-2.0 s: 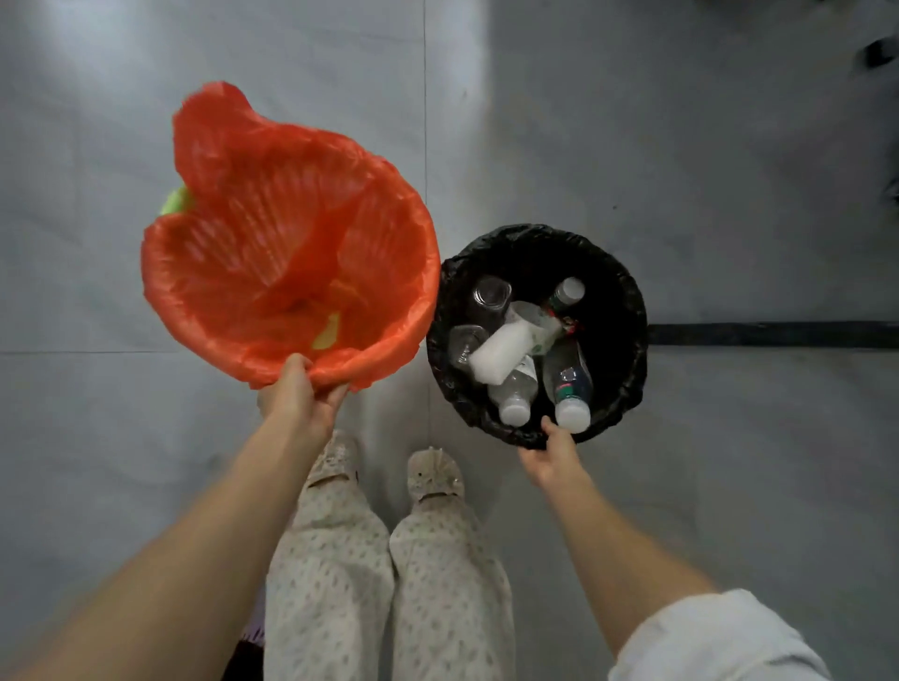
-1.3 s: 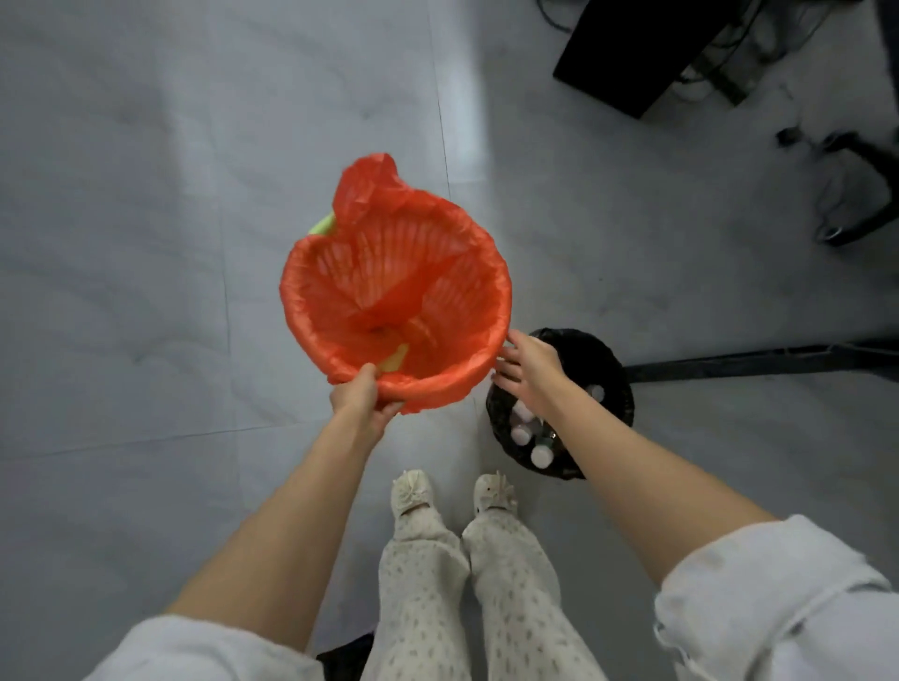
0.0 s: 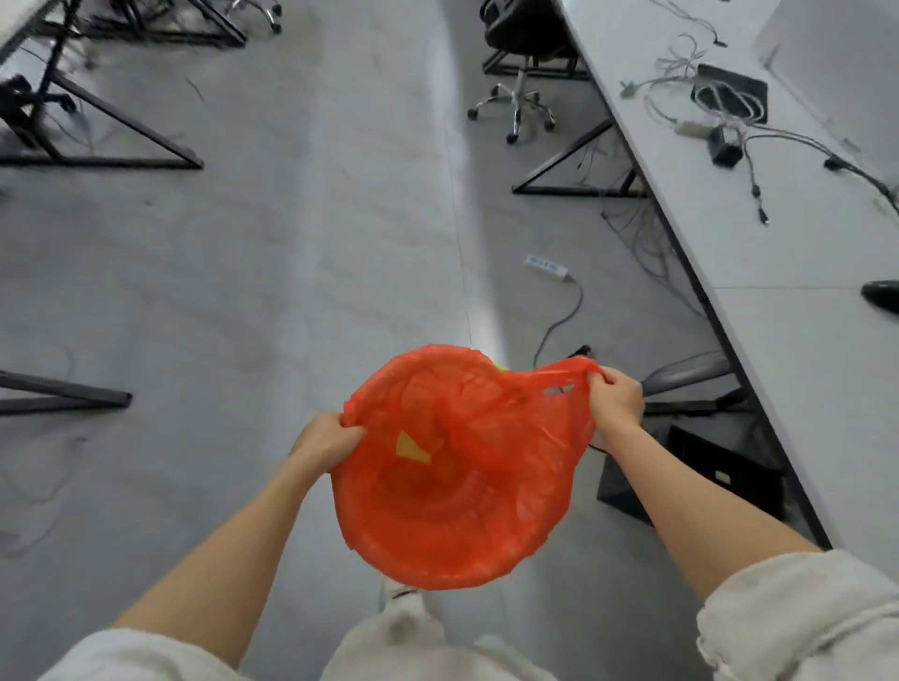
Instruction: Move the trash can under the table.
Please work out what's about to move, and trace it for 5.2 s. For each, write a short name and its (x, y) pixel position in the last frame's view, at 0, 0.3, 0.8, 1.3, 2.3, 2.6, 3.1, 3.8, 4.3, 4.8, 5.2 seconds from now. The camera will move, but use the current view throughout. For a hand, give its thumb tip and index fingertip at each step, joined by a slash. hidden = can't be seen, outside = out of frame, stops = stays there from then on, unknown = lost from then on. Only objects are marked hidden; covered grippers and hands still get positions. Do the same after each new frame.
yellow trash can with red liner: (457, 463) (446, 315) (429, 125) (434, 43) (473, 129) (473, 133) (487, 133) (487, 133) hidden hidden hidden
left hand: (363, 430)/(366, 438) (375, 265)/(378, 275) (375, 99)/(368, 118) (394, 24)/(394, 34) (449, 115)/(449, 119) (455, 116)/(455, 121) (473, 55)/(473, 64) (522, 101)/(526, 115) (488, 242)/(494, 260) (538, 593)/(540, 618) outside
right hand: (589, 366)/(583, 370) (538, 271)/(536, 283) (484, 117)/(484, 127) (483, 47)/(481, 40) (493, 123)/(503, 136) (493, 134)/(504, 136) (488, 69)/(484, 78) (500, 116)/(493, 117) (441, 255)/(446, 273) (426, 578)/(441, 584) outside

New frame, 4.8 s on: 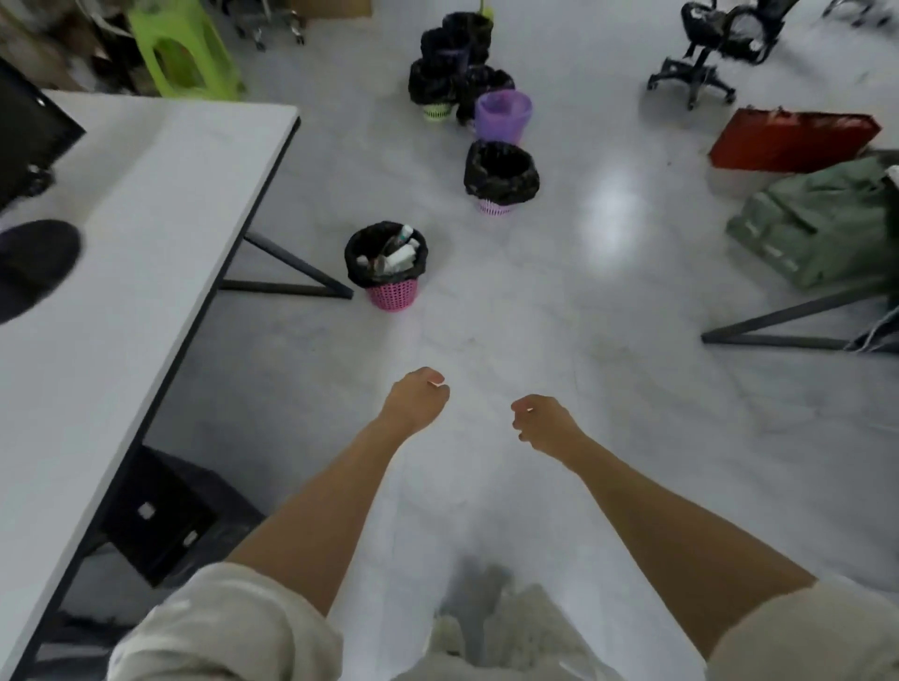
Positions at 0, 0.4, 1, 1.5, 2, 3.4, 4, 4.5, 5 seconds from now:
empty trash can with black liner: (500, 175) (500, 175) (500, 175) (500, 175) (500, 175) (499, 164) (527, 143) (586, 169) (641, 246)
pink trash can with translucent blue liner: (503, 117) (503, 117) (503, 117) (503, 117) (503, 117) (502, 110) (486, 76) (494, 100) (495, 180)
left hand: (443, 388)/(441, 379) (485, 235)/(481, 239) (504, 99)/(503, 111) (514, 36)/(512, 46) (511, 57)/(512, 61) (525, 151)/(525, 160) (552, 121)/(550, 128) (607, 135)/(605, 155) (643, 203)/(644, 225)
right hand: (521, 417)/(507, 415) (556, 247)/(551, 256) (553, 103)/(549, 116) (548, 42)/(547, 52) (537, 40)/(536, 37) (526, 115)/(521, 117) (521, 75)/(522, 71) (523, 94)/(531, 88) (506, 168)/(512, 166)

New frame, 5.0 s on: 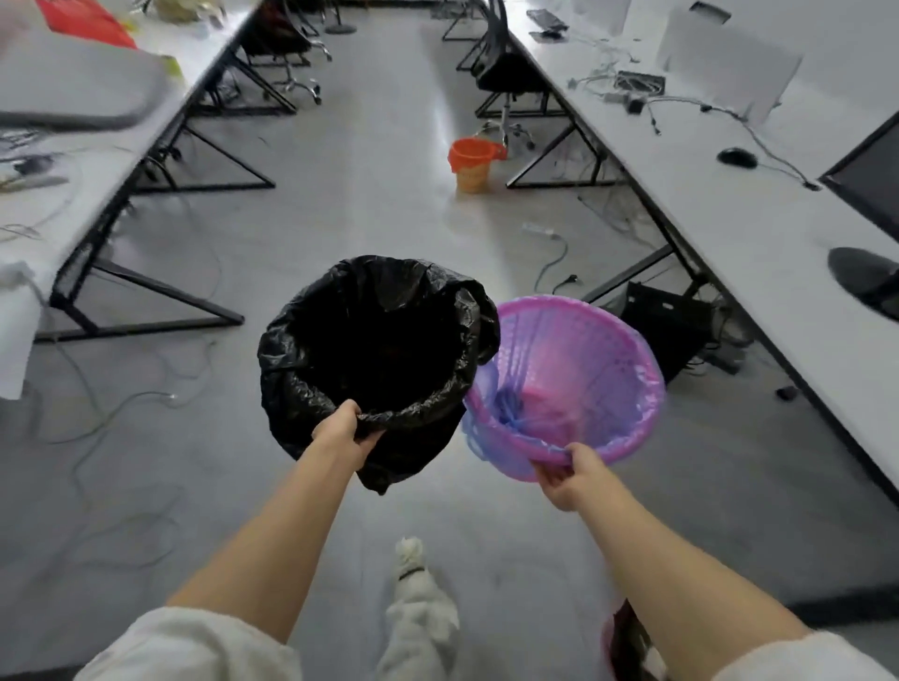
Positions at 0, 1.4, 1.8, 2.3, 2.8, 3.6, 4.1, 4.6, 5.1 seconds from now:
empty trash can with black liner: (377, 365) (360, 72) (355, 35) (363, 24) (360, 14) outside outside outside outside
pink trash can with translucent blue liner: (562, 388) (445, 65) (430, 30) (426, 24) (411, 10) outside outside outside outside
left hand: (365, 413)/(360, 410) (359, 79)/(356, 85) (354, 42)/(352, 45) (360, 27)/(359, 31) (357, 13)/(356, 18) outside outside outside outside
right hand: (556, 445)/(548, 443) (443, 75)/(439, 72) (425, 40)/(423, 40) (417, 25)/(418, 34) (406, 13)/(405, 10) outside outside outside outside

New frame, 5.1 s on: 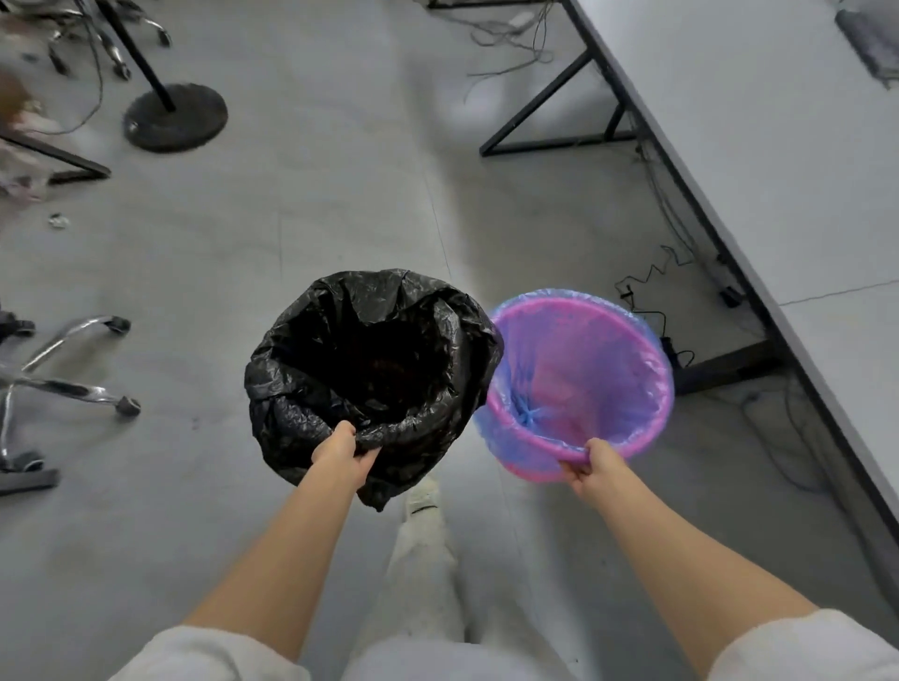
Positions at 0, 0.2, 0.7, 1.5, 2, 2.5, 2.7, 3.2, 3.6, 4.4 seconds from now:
empty trash can with black liner: (372, 379) (391, 346) (407, 367) (404, 273) (354, 131) (330, 10) outside outside outside outside
pink trash can with translucent blue liner: (579, 382) (556, 360) (533, 382) (527, 405) stops
left hand: (359, 428)/(357, 431) (384, 387)/(382, 389) (412, 396)/(412, 400) (373, 292)/(369, 298) (295, 113)/(269, 130) outside outside outside outside outside
right hand: (581, 450)/(583, 442) (548, 411)/(545, 400) (526, 428)/(521, 419) (479, 241)/(484, 256) (420, 133)/(424, 136) (391, 8)/(390, 7) outside outside outside outside

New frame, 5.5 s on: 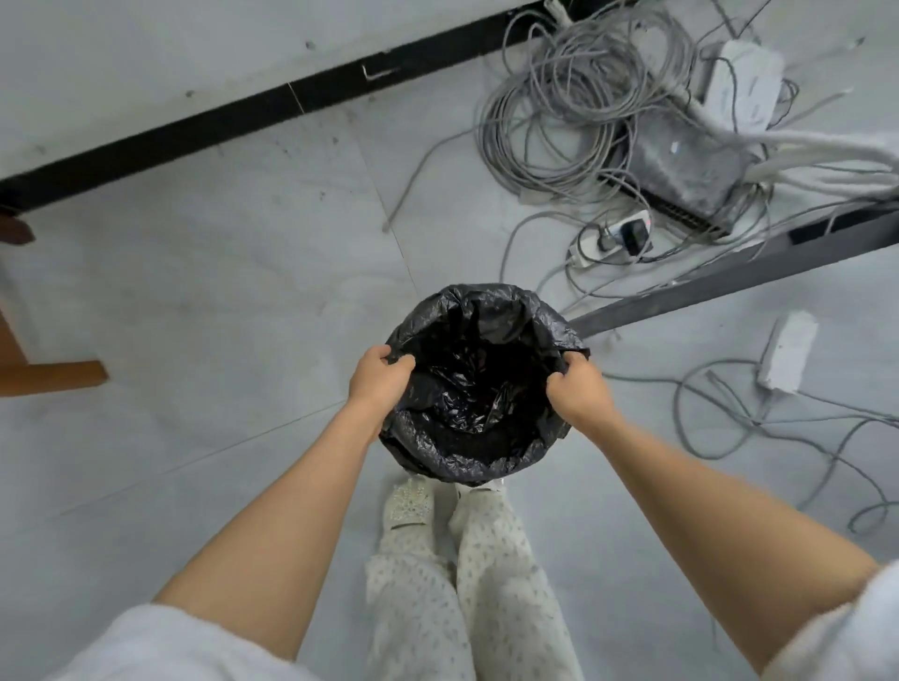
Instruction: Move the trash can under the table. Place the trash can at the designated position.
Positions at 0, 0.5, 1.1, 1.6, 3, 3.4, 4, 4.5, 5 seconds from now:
empty trash can with black liner: (480, 383) (513, 402) (513, 402) hidden hidden hidden hidden hidden hidden
left hand: (412, 357)/(390, 346) outside/(758, 644) unknown
right hand: (560, 378)/(562, 360) outside outside outside unknown

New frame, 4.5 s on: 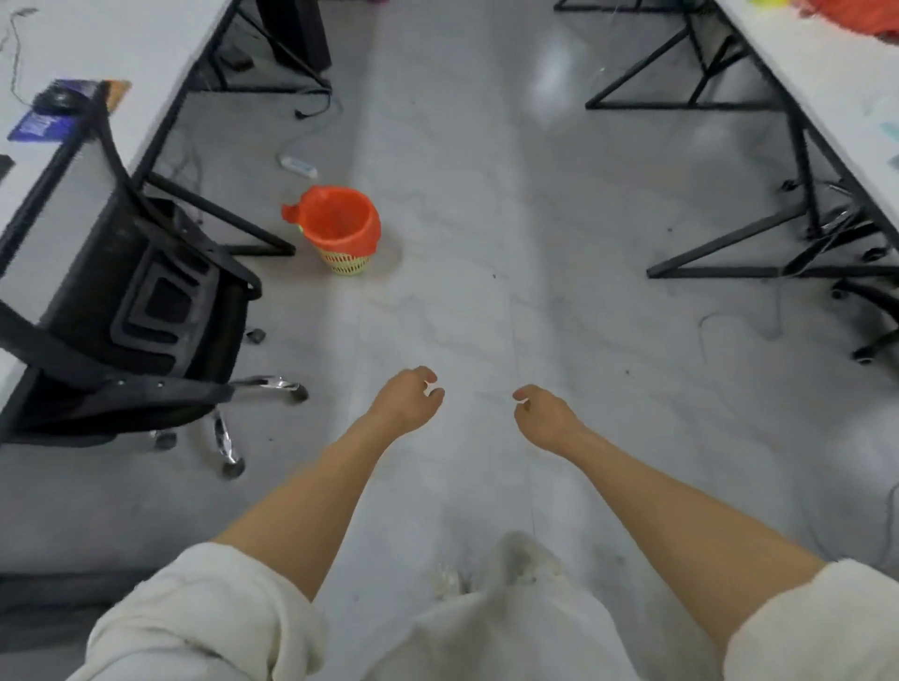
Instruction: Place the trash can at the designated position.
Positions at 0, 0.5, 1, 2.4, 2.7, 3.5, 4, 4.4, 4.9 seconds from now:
left hand: (439, 389)/(431, 379) (447, 115)/(441, 118) (428, 10)/(424, 19) outside outside outside outside outside outside
right hand: (521, 406)/(516, 393) (503, 145)/(500, 150) (464, 18)/(462, 27) outside outside outside outside outside outside

